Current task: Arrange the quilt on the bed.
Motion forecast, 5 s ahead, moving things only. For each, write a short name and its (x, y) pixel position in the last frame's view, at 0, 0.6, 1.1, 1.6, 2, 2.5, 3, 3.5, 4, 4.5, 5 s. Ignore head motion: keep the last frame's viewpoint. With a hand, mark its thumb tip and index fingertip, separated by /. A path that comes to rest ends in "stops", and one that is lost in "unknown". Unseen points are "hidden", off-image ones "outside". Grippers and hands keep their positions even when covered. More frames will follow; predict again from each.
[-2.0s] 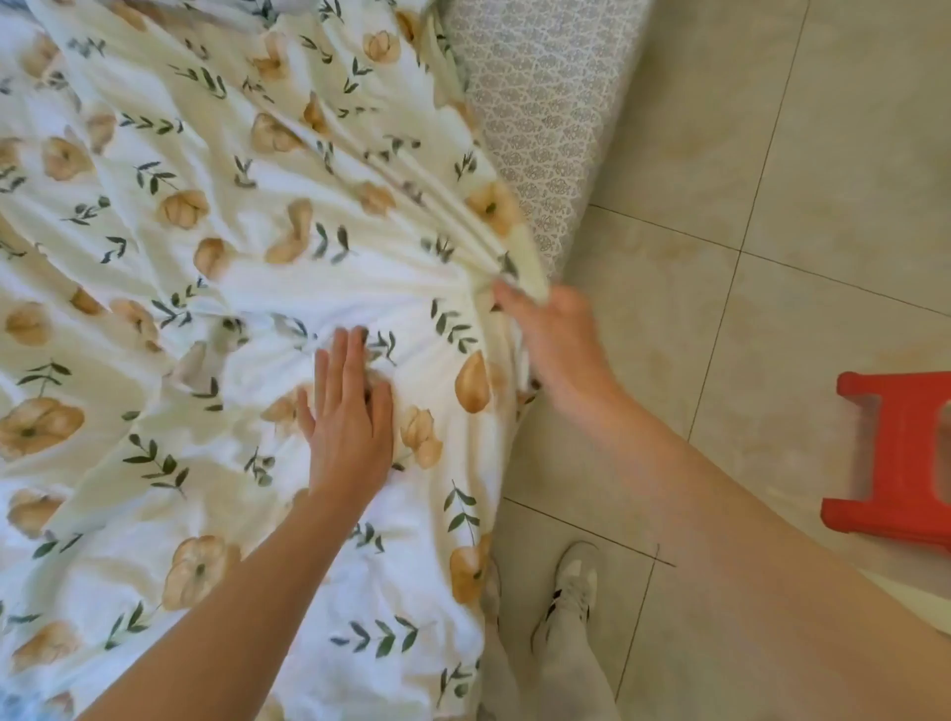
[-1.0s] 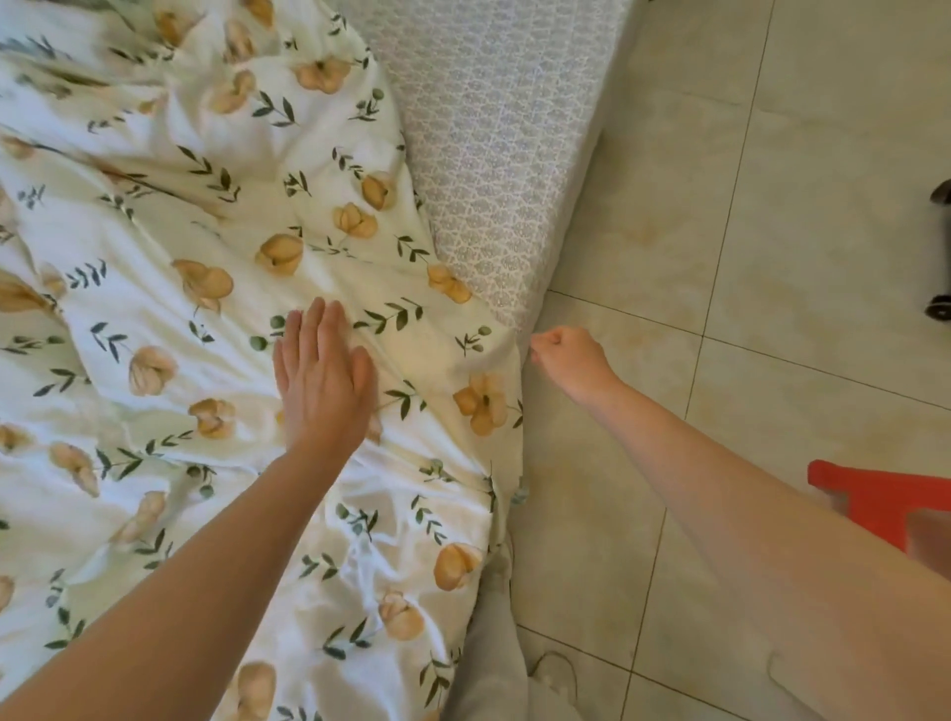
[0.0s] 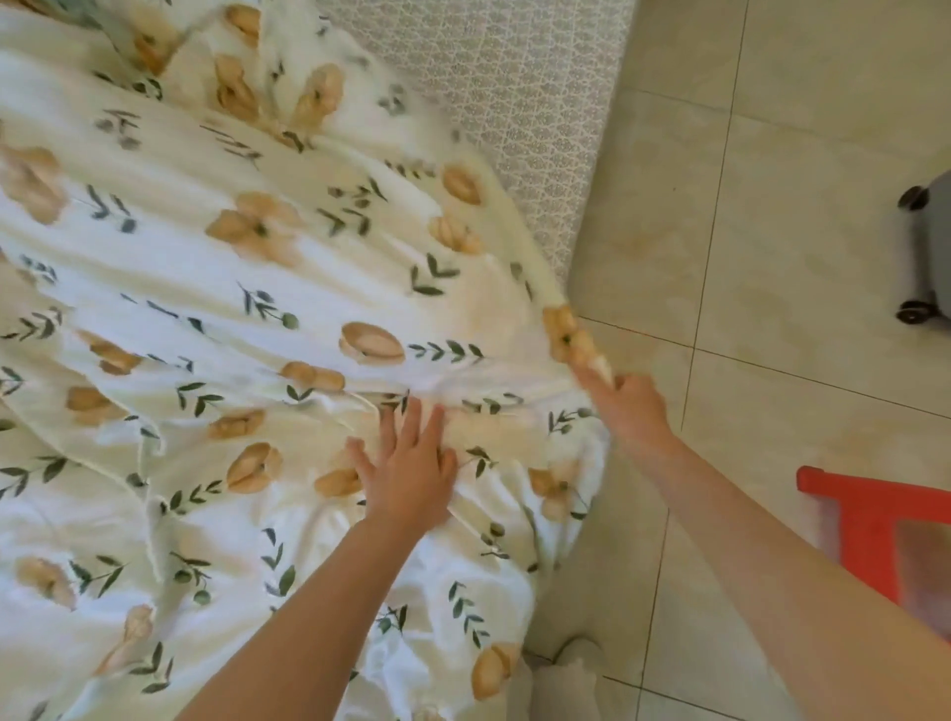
floral quilt with checked trim: (282, 364) (299, 335) (317, 286) (314, 232) (370, 83) (350, 166) (340, 133) (370, 121) (411, 59) (428, 9) outside
left hand: (447, 439)/(436, 389) (435, 397)/(431, 377) (438, 276)/(419, 239) (431, 265)/(401, 233) (470, 140)/(441, 92) (447, 204)/(437, 175) (449, 135)/(431, 106) (504, 178)/(500, 149) (544, 45)/(515, 36) outside/(526, 35) outside
right hand: (581, 363)/(598, 394) (641, 412)/(641, 423) (550, 222)/(561, 212) (464, 205)/(477, 243) (598, 1)/(586, 13) (606, 117)/(606, 137) (496, 81)/(506, 107) (645, 153)/(658, 157) (619, 3)/(598, 36) outside/(603, 13) outside

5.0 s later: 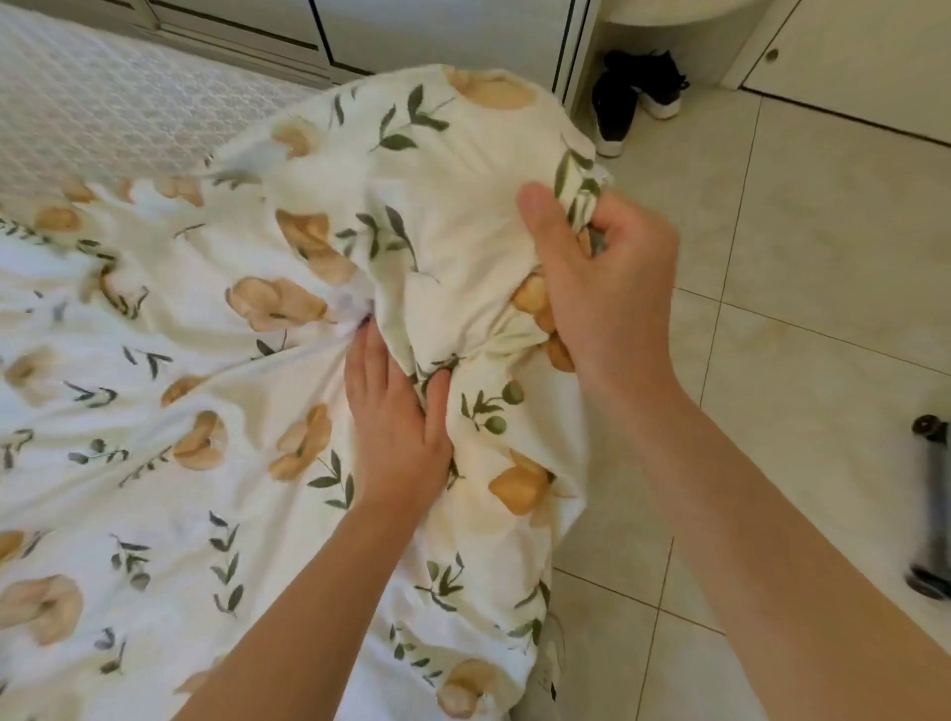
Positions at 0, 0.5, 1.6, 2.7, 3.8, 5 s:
floral quilt with checked trim: (297, 401) (299, 390) (362, 305) (382, 247) (414, 205) (335, 94)
left hand: (430, 366)/(389, 309) (441, 376)/(417, 339) (469, 251)/(431, 222) (508, 204)/(480, 189) (501, 170)/(491, 181) (450, 98)/(393, 84)
right hand: (541, 183)/(548, 242) (538, 351)/(552, 370) (561, 170)/(574, 190) (584, 156)/(592, 148) (580, 104)/(595, 109) outside

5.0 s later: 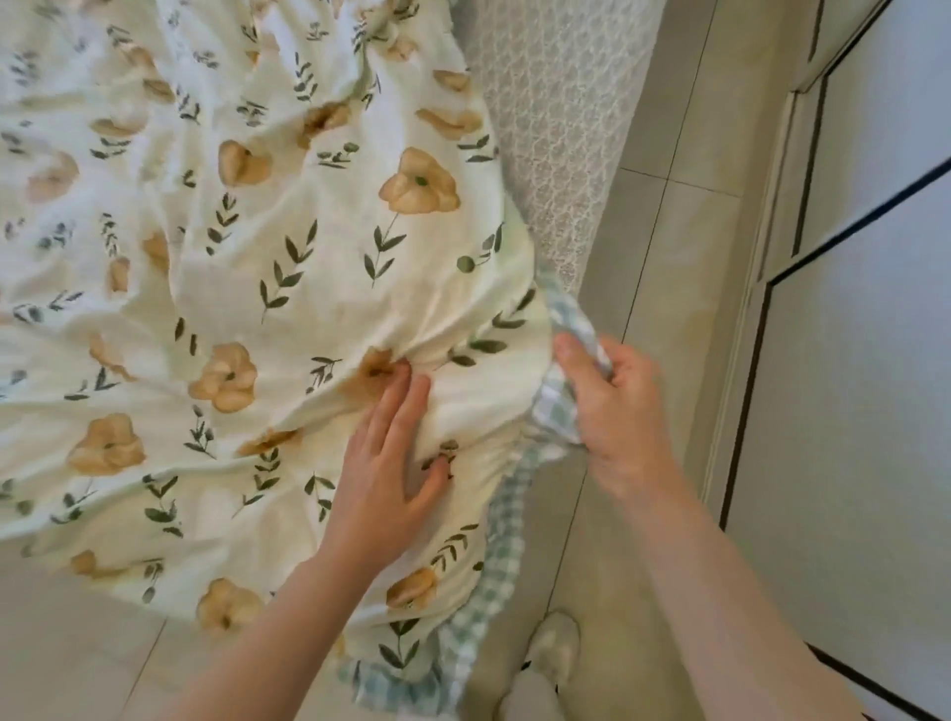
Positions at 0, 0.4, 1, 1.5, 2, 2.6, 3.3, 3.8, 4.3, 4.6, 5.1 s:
floral quilt with checked trim: (267, 312) (271, 292) (284, 181) (330, 148) (333, 79) (334, 38) outside outside outside outside outside
left hand: (446, 454)/(423, 376) (443, 393)/(440, 389) (416, 224)/(395, 189) (465, 232)/(452, 214) (459, 122)/(442, 99) (445, 81)/(422, 59) (482, 16)/(468, 0) (529, 0)/outside outside outside outside
right hand: (558, 336)/(555, 382) (565, 375)/(565, 375) (454, 155)/(471, 203) (603, 261)/(607, 286) (577, 83)/(595, 86) (493, 1)/(520, 51) outside outside outside outside outside

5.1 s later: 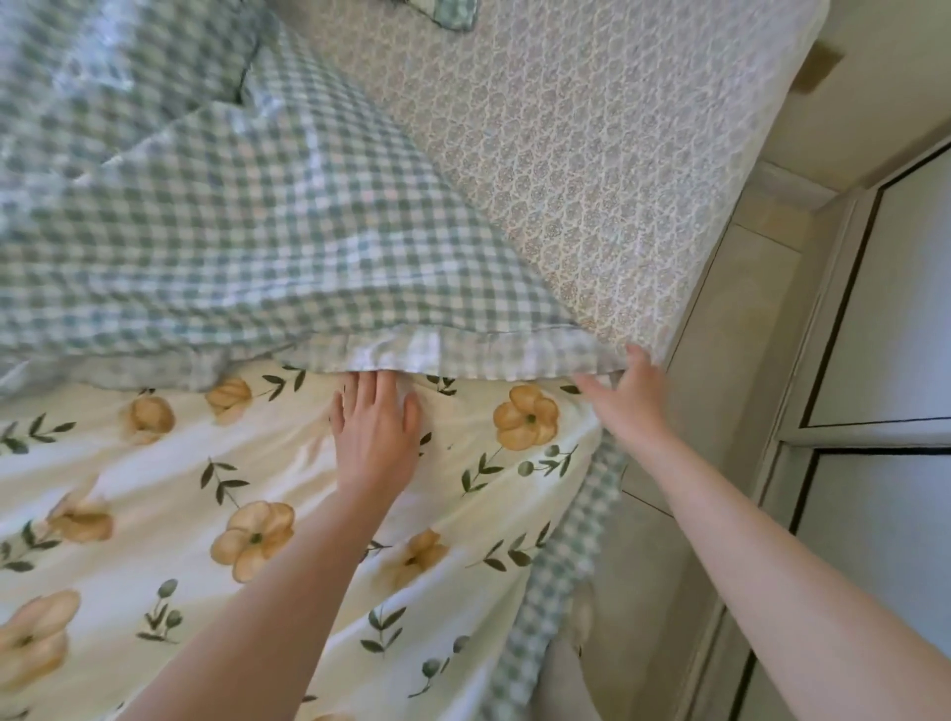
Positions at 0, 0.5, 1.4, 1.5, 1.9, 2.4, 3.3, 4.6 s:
floral quilt with checked trim: (267, 394) (246, 366) (372, 208) (381, 195) (378, 165) (370, 154) (433, 51) outside
left hand: (406, 394)/(389, 367) (409, 413)/(416, 397) (559, 268)/(557, 240) (533, 242)/(530, 197) (482, 208)/(459, 137) (467, 238)/(465, 156) (682, 17)/outside outside/(538, 7)
right hand: (575, 371)/(615, 352) (414, 337)/(414, 249) (620, 185)/(632, 135) (574, 184)/(584, 114) (599, 102)/(575, 92) (536, 187)/(510, 100) (740, 64)/(730, 76) (653, 27)/outside

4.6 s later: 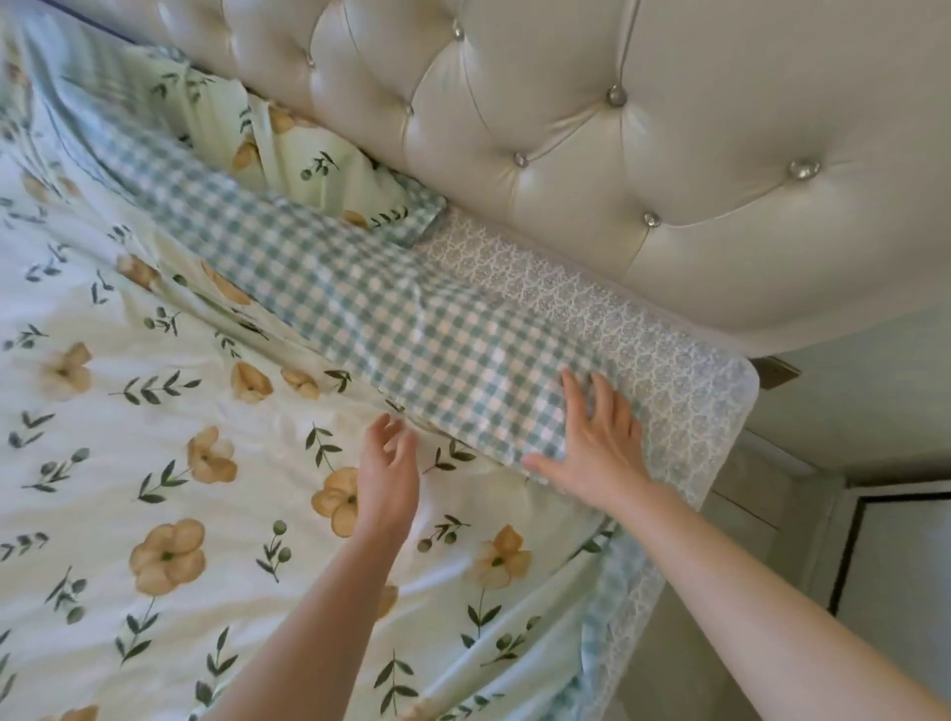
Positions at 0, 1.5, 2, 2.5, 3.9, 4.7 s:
floral quilt with checked trim: (260, 446) (309, 229) (424, 253) (344, 316) (307, 498) (280, 520)
left hand: (408, 428)/(393, 410) (477, 181)/(432, 216) (536, 226)/(489, 201) (517, 336)/(523, 301) (510, 672)/(505, 617) outside/(599, 700)
right hand: (519, 456)/(566, 365) (643, 325)/(636, 271) (789, 369)/(755, 322) (654, 391)/(621, 335) (578, 502)/(537, 536) (610, 538)/(614, 516)

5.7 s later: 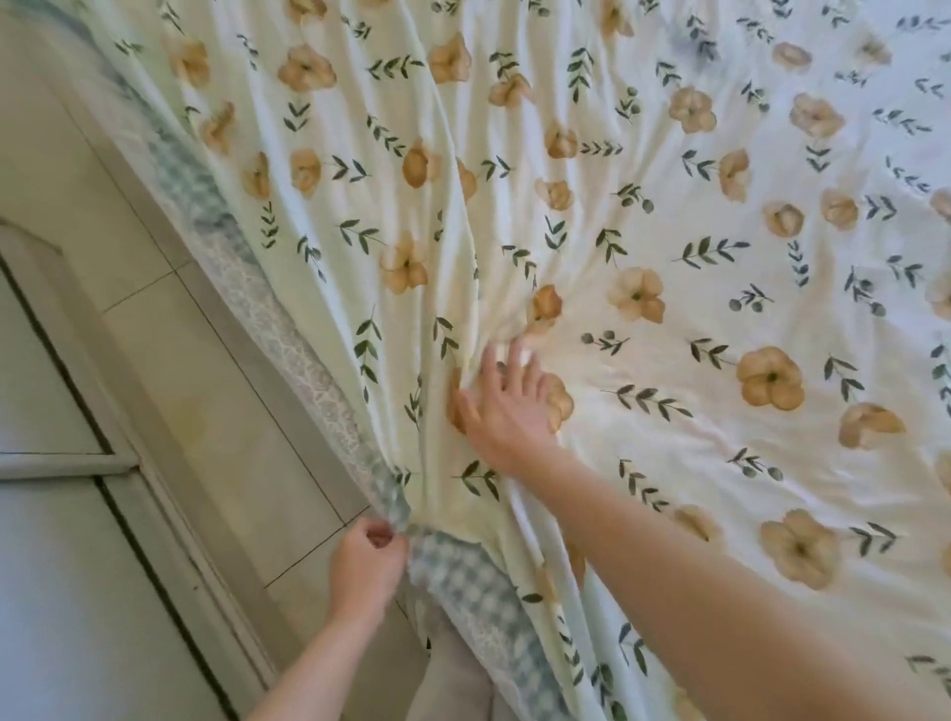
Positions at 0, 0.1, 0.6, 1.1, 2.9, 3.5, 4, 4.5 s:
floral quilt with checked trim: (624, 297) (613, 288) (545, 211) (407, 36) outside outside outside outside
left hand: (403, 536)/(402, 533) (388, 488)/(384, 474) (340, 294)/(322, 311) (230, 206)/(246, 226) outside outside outside outside
right hand: (470, 382)/(494, 339) (404, 404)/(398, 355) (543, 238)/(572, 216) (240, 154)/(237, 132) outside outside outside outside

